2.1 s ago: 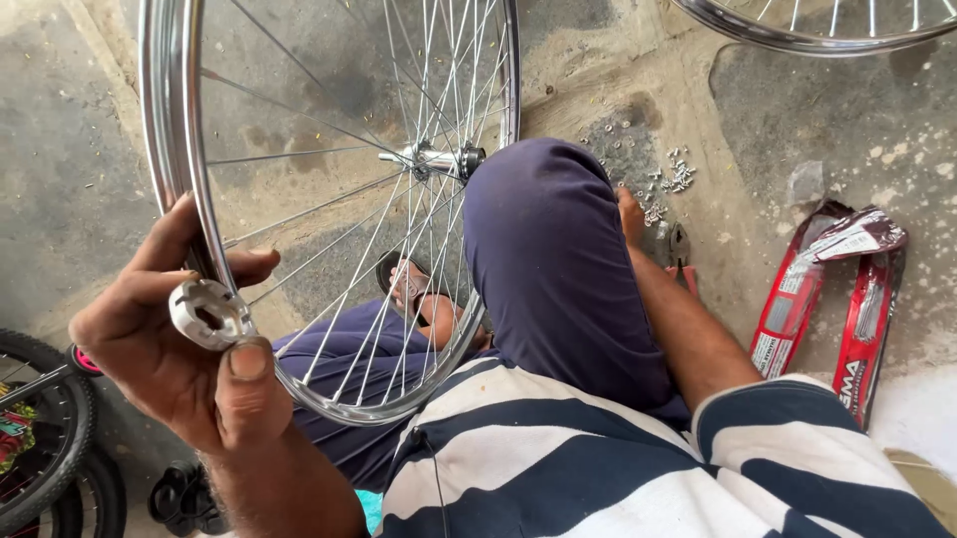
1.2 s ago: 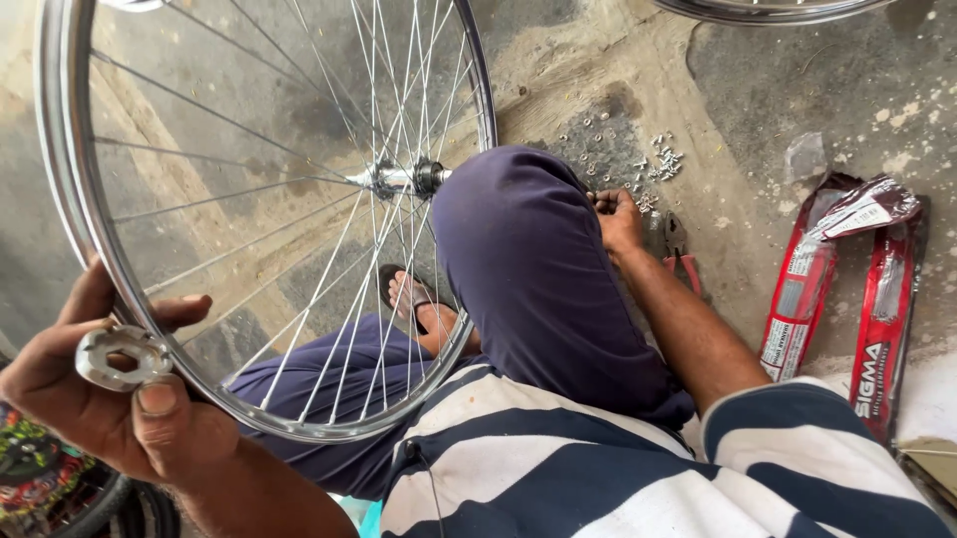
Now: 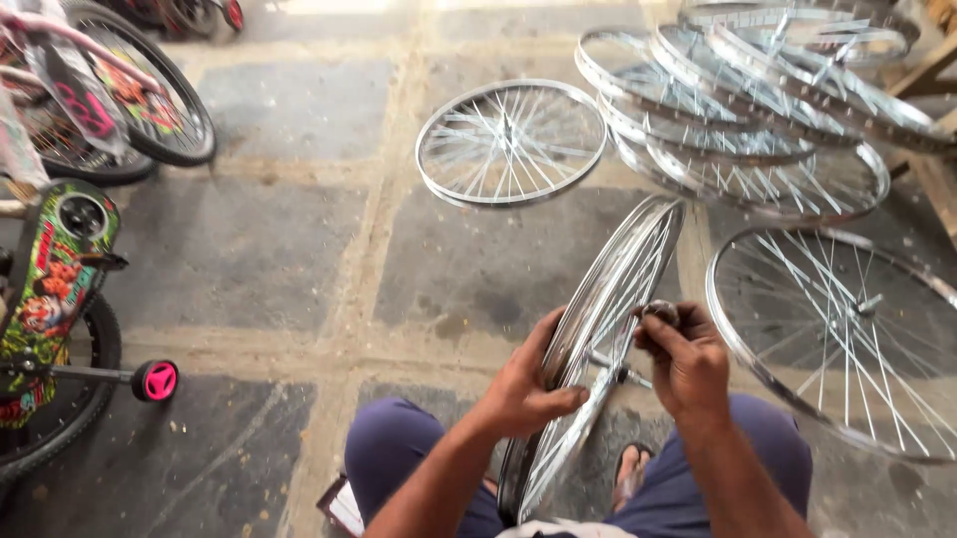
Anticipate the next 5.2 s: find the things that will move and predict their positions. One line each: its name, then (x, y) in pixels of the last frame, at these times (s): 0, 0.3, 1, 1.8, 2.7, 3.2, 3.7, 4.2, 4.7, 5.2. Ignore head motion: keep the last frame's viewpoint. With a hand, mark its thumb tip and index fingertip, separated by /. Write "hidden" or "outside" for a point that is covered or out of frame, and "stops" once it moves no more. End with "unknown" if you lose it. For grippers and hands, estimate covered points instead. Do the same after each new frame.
chrome spoked bicycle wheel: (601, 362) (590, 353) (597, 311) (594, 313) (613, 319) (608, 321) (619, 323) (612, 335) (636, 328) (619, 331)
round metal spoke wrench: (659, 314) (619, 319) (603, 326) (593, 336) (617, 351) (624, 359) (629, 351) (635, 343) hidden hidden
left hand: (583, 393)/(566, 304) (546, 407)/(539, 326) (549, 407)/(541, 325) (549, 409)/(531, 327) (576, 420)/(545, 323) (591, 423)/(550, 325) (592, 429)/(559, 329) (606, 386)/(595, 285) (590, 447)/(568, 348) (624, 388)/(600, 283)
right hand: (667, 318)/(674, 309) (639, 339)/(638, 326) (595, 359)/(613, 350) (582, 353)/(591, 334) (596, 359)/(594, 340) (606, 344)/(626, 342) (619, 381)/(602, 351) (634, 354)/(658, 324) (632, 384)/(618, 351) (627, 364)/(622, 347)

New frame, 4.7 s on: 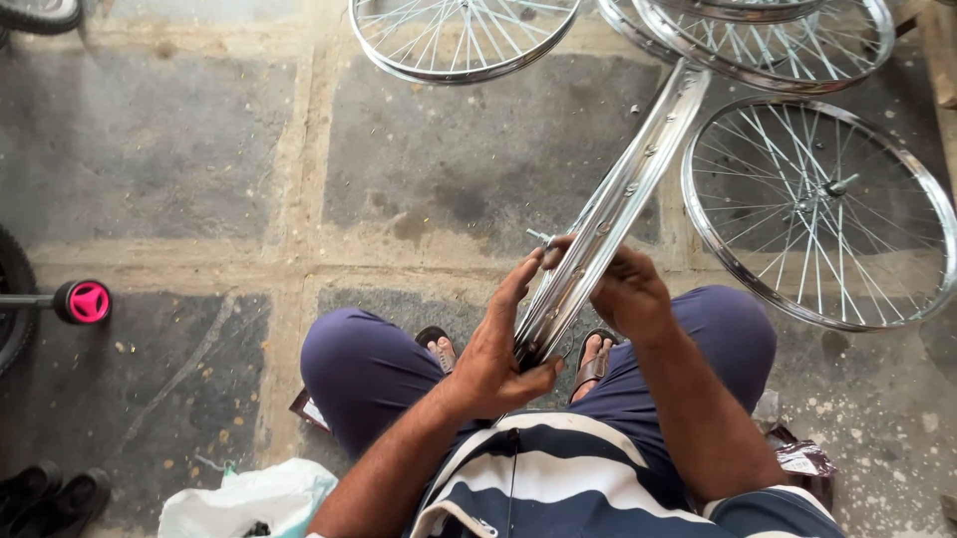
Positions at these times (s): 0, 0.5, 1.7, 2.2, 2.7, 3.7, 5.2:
chrome spoked bicycle wheel: (601, 236) (584, 242) (596, 230) (547, 249) (561, 228) (548, 249) (557, 238)
round metal spoke wrench: hidden hidden hidden (646, 236) (590, 250) hidden (576, 285)
left hand: (549, 365)/(525, 264) (587, 304)/(562, 184) (533, 374)/(500, 303) (524, 357)/(488, 292) (532, 345)/(498, 274) (575, 283)/(525, 172) (540, 362)/(495, 266)
right hand: (595, 298)/(580, 263) (587, 274)/(582, 255) (646, 233)/(657, 217) (671, 240)/(674, 225) (594, 266)/(599, 244) (580, 275)/(572, 249) (542, 266)/(580, 262)

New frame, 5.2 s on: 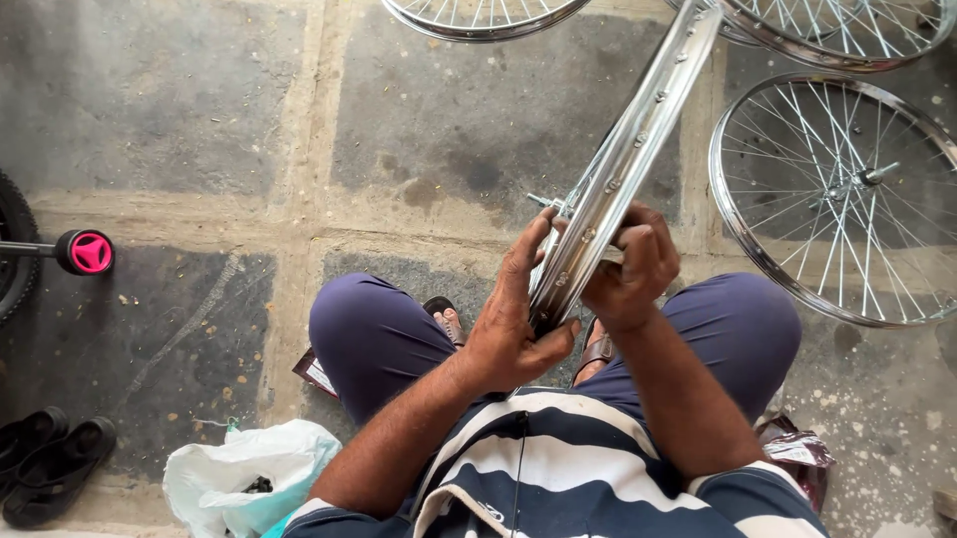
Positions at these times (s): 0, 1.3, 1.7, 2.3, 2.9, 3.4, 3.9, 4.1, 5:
chrome spoked bicycle wheel: (601, 202) (589, 204) (590, 200) (616, 204) (601, 181) (596, 154) (586, 176) (570, 174) (562, 182)
round metal spoke wrench: (612, 254) hidden (616, 220) hidden hidden hidden hidden hidden hidden
left hand: (569, 328)/(536, 226) (570, 297)/(537, 227) (573, 301)/(537, 232) (574, 186)/(560, 165) (554, 174)/(553, 186) (547, 155)/(543, 156) (535, 163)/(535, 183) (525, 164)/(528, 182) (526, 158)/(502, 162)
right hand: (578, 233)/(619, 230) (612, 220)/(605, 190) (585, 202)/(599, 191) (708, 163)/(689, 166) (631, 156)/(626, 162) (638, 160)/(627, 165) (632, 156)/(612, 157) (609, 174)/(602, 182) (597, 176)/(598, 188)

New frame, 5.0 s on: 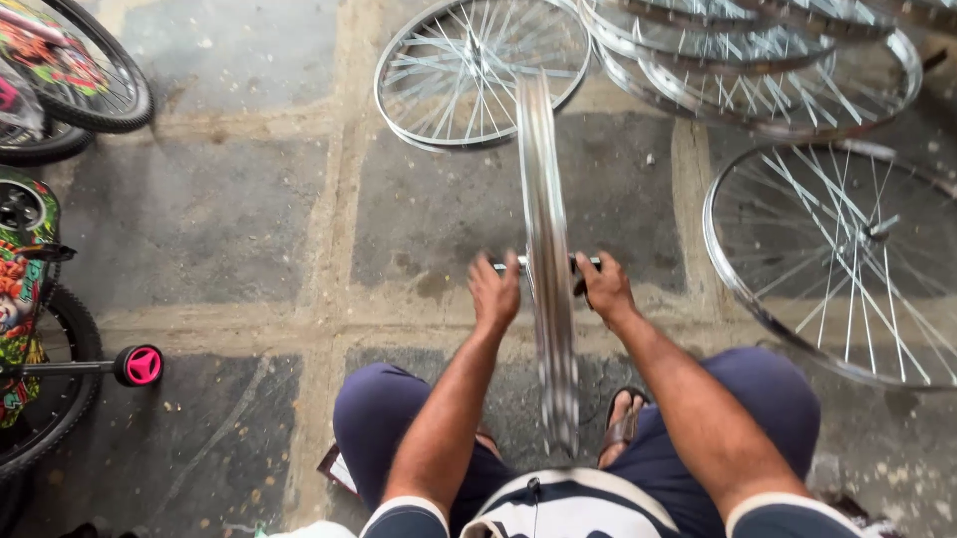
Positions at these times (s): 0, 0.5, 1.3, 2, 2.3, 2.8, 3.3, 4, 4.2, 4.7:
chrome spoked bicycle wheel: (546, 265) (581, 264) (619, 264) (621, 244) (686, 192) (883, 248) (862, 353) (834, 369) (843, 370) (863, 360)
round metal spoke wrench: hidden hidden hidden (643, 240) (740, 183) (917, 254) (888, 322) (862, 382) (871, 385) (834, 376)
left hand: (506, 249)/(489, 253) (654, 335)/(617, 252) (600, 327)/(578, 283) (559, 329)/(608, 309) (644, 347)/(684, 293) (535, 367)/(534, 351) (497, 392)/(493, 380) (489, 394)/(483, 381) (492, 393)/(485, 380) (500, 378)/(493, 364)
right hand: (578, 256)/(583, 266) (594, 245)/(575, 260) (589, 247)/(581, 252) (629, 276)/(634, 240) (699, 224)/(719, 208) (895, 272)/(931, 260) (872, 341)/(894, 341) (842, 371)/(871, 387) (835, 374)/(853, 391) (703, 417)/(711, 409)

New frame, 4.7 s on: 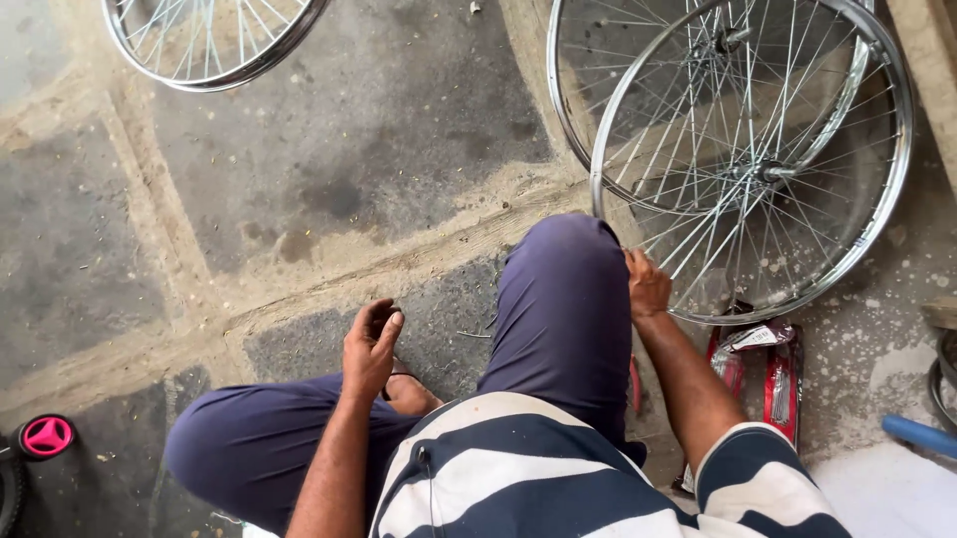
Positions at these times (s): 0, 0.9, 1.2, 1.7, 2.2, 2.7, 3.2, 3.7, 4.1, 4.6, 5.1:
round metal spoke wrench: (734, 184) (619, 214) (494, 272) (494, 233) (493, 198) (504, 97) hidden hidden hidden hidden hidden
chrome spoked bicycle wheel: (214, 18) (214, 18) (214, 18) outside (277, 104) (278, 278) (446, 280) (448, 250) (438, 255) (445, 268) (439, 291)
left hand: (397, 317)/(389, 303) (401, 186)/(384, 177) (372, 142)/(330, 124) (350, 105)/(325, 84) (401, 193)/(397, 206) (314, 222)/(326, 235) (436, 319)/(403, 320) (430, 318)/(409, 335) (450, 350)/(413, 348) (449, 319)/(402, 283) (462, 350)/(399, 321)
right hand: (623, 263)/(631, 251) (587, 229)/(594, 213) (491, 273)/(487, 249) (507, 269)/(508, 244) (480, 208)/(479, 198) (509, 107)/(500, 98) (516, 72)/(510, 67) (515, 58)/(518, 63) (518, 29)/(497, 64) (507, 64)/(510, 78) (524, 62)/(507, 78)

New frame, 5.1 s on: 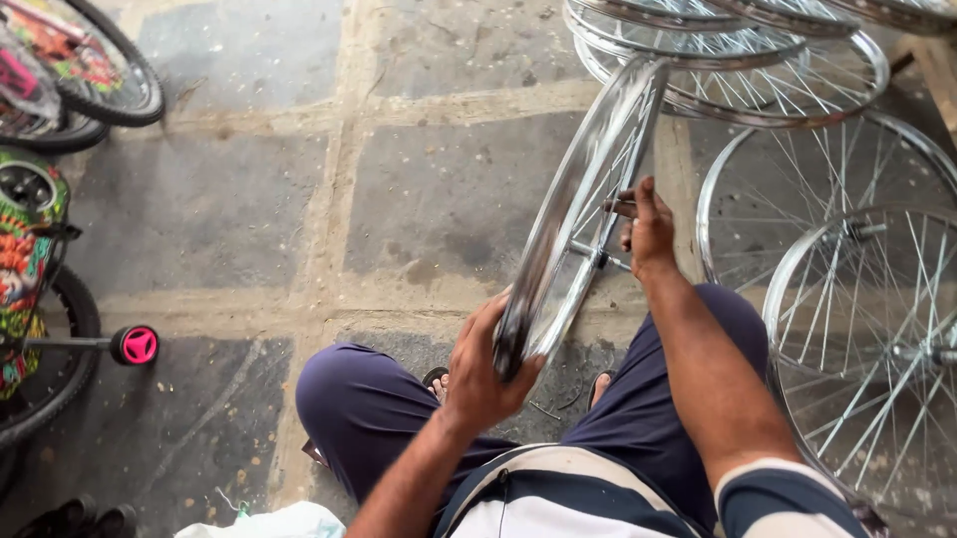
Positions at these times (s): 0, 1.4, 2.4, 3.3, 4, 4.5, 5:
round metal spoke wrench: hidden hidden (630, 222) (519, 247) (436, 314) (440, 319) (447, 326)
chrome spoked bicycle wheel: (586, 247) (576, 259) (562, 261) (491, 257) (504, 263) (494, 263) (490, 268)
left hand: (537, 357)/(503, 303) (547, 359)/(534, 282) (544, 343)/(522, 263) (429, 211)/(401, 174) (427, 205)/(417, 197) (420, 190)/(425, 195) (423, 169)/(437, 186)
right hand: (649, 181)/(625, 195) (623, 189)/(612, 210) (632, 193)/(633, 197) (508, 256)/(518, 252) (432, 336)/(428, 312) (428, 333)/(422, 324) (435, 348)/(427, 319)

